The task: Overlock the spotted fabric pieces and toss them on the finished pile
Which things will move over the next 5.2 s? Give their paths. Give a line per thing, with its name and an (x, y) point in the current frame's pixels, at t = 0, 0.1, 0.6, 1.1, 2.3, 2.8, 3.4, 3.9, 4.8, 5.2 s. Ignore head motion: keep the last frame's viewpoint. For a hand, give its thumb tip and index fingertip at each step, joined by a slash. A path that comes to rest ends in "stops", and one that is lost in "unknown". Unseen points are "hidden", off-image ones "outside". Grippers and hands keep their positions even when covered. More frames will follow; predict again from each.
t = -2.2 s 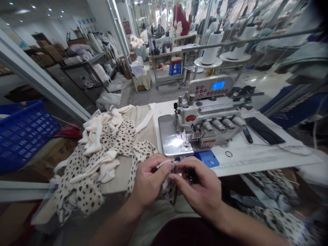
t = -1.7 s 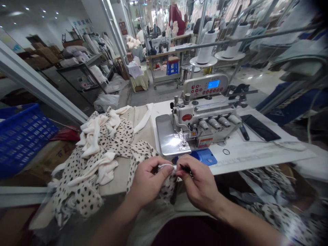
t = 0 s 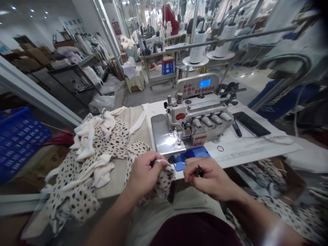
cream fabric piece with black spots: (161, 178) (162, 178) (161, 173) (158, 179) (154, 183) (154, 183) (155, 183) (155, 185) stops
black thread snips: (199, 172) (210, 176) (192, 166) (173, 168) (167, 172) (167, 171) (168, 170) (168, 172) stops
left hand: (165, 161)/(166, 164) (162, 157)/(163, 160) (160, 154)/(158, 154) (161, 161)/(161, 162) (160, 169)/(155, 166) (161, 168)/(157, 166) (162, 169)/(158, 167) (160, 168)/(159, 167) (161, 168)/(155, 166) (162, 168)/(156, 166)
right hand: (191, 178)/(190, 186) (199, 181)/(200, 191) (195, 170)/(190, 175) (172, 168)/(166, 173) (166, 177)/(165, 190) (166, 177)/(164, 188) (167, 176)/(167, 187) (168, 176)/(166, 188) (169, 178)/(169, 190) (169, 178)/(168, 190)

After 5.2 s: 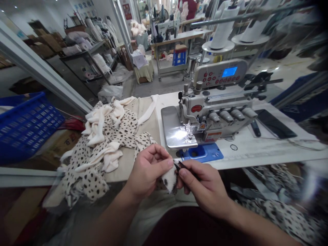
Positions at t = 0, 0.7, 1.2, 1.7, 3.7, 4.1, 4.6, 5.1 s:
cream fabric piece with black spots: (167, 178) (167, 171) (173, 171) (174, 172) (185, 167) (186, 178) (168, 174) (170, 173)
black thread snips: (181, 166) (193, 193) (198, 163) (201, 160) hidden (216, 168) (199, 159) (200, 160)
left hand: (175, 161)/(166, 158) (174, 153)/(160, 149) (174, 159)/(170, 157) (173, 155)/(177, 151) (180, 157)/(176, 141) (192, 165)/(185, 160) (179, 162)/(169, 156) (177, 159)/(173, 157)
right hand: (180, 171)/(179, 183) (179, 195)/(180, 199) (184, 160)/(182, 164) (192, 173)/(188, 171) outside (197, 175)/(193, 156) (181, 160)/(184, 160) (180, 165)/(186, 161)

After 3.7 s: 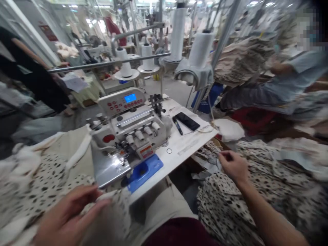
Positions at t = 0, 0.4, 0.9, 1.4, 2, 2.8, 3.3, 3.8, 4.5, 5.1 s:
cream fabric piece with black spots: (110, 212) (99, 233) (84, 239) (87, 235) (93, 227) (93, 226) (89, 230) (88, 231) (88, 225) (81, 199)
black thread snips: hidden (133, 198) (121, 194) (121, 195) (127, 187) (121, 192) (121, 192) (123, 192) (118, 194) (136, 176)
left hand: (105, 200)/(95, 185) (109, 210)/(96, 211) (95, 213)/(86, 211) (95, 209)/(92, 209) (93, 202)/(92, 201) (95, 200)/(98, 190) (94, 205)/(93, 204) (93, 204)/(85, 209) (96, 191)/(95, 194) (117, 174)/(122, 173)
right hand: (221, 154)/(222, 156) (114, 220)/(112, 196) (101, 207)/(108, 202) (99, 215)/(109, 204) (105, 203)/(115, 195) (106, 201)/(104, 200) (102, 203)/(106, 202) (102, 202)/(110, 203) (104, 197)/(107, 204) (124, 176)/(128, 184)

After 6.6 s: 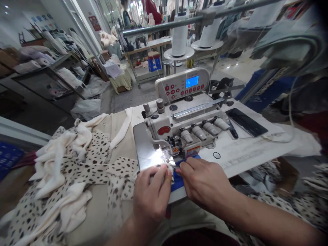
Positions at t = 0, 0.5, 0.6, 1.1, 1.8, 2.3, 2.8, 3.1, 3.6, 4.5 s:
cream fabric piece with black spots: (128, 179) (126, 180) (127, 181) (127, 183) (124, 179) (122, 186) (137, 199) (142, 193) (147, 204) (155, 178)
black thread snips: hidden hidden hidden (179, 165) (187, 187) (169, 187) (179, 191) (204, 171) (199, 186) (221, 218)
left hand: (166, 178)/(172, 173) (168, 176)/(172, 169) (168, 175)/(172, 167) (171, 177)/(171, 164) (159, 166)/(161, 165) (143, 161)/(146, 152) (164, 195)/(157, 180) (185, 203)/(199, 190) (142, 184)/(141, 172) (150, 154)/(143, 146)
right hand: (183, 170)/(185, 177) (183, 170)/(182, 174) (183, 168)/(182, 172) (186, 164)/(188, 172) (195, 193)/(192, 196) (176, 192)/(169, 191) (167, 189)/(163, 182) (192, 172)/(191, 165) (189, 194)/(182, 188) (207, 218)/(200, 210)

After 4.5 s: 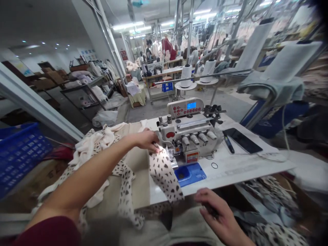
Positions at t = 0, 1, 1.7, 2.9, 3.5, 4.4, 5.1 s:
cream fabric piece with black spots: (161, 172) (162, 178) (169, 184) (168, 174) (170, 172) (166, 169) (164, 169)
black thread snips: (211, 210) (176, 179) (184, 174) stops
left hand: (159, 153)/(155, 147) (159, 166)/(164, 160) (167, 174)/(173, 162) (174, 177)/(178, 169) stops
right hand: (199, 209)/(194, 203) (164, 185)/(165, 185) (174, 174)/(172, 177) (177, 172)/(174, 177) (177, 172)/(173, 177) (176, 172)/(173, 178) (174, 174)/(172, 176)

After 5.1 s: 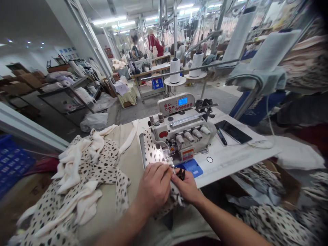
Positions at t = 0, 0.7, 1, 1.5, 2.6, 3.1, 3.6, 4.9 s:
cream fabric piece with black spots: (160, 171) (164, 189) (163, 190) (162, 188) (157, 187) (156, 184) (154, 182) (157, 160)
left hand: (169, 179)/(174, 170) (166, 174)/(171, 168) (164, 169)/(168, 164) (162, 162)/(163, 158) (165, 172)/(170, 170) (166, 171)/(170, 169) (167, 170)/(168, 169) unknown
right hand: (171, 175)/(169, 177) (168, 178)/(168, 179) (168, 177)/(170, 179) (168, 178)/(170, 179) (167, 176)/(170, 179) (167, 176)/(170, 180) (165, 180)/(166, 181) (174, 178)/(175, 180)

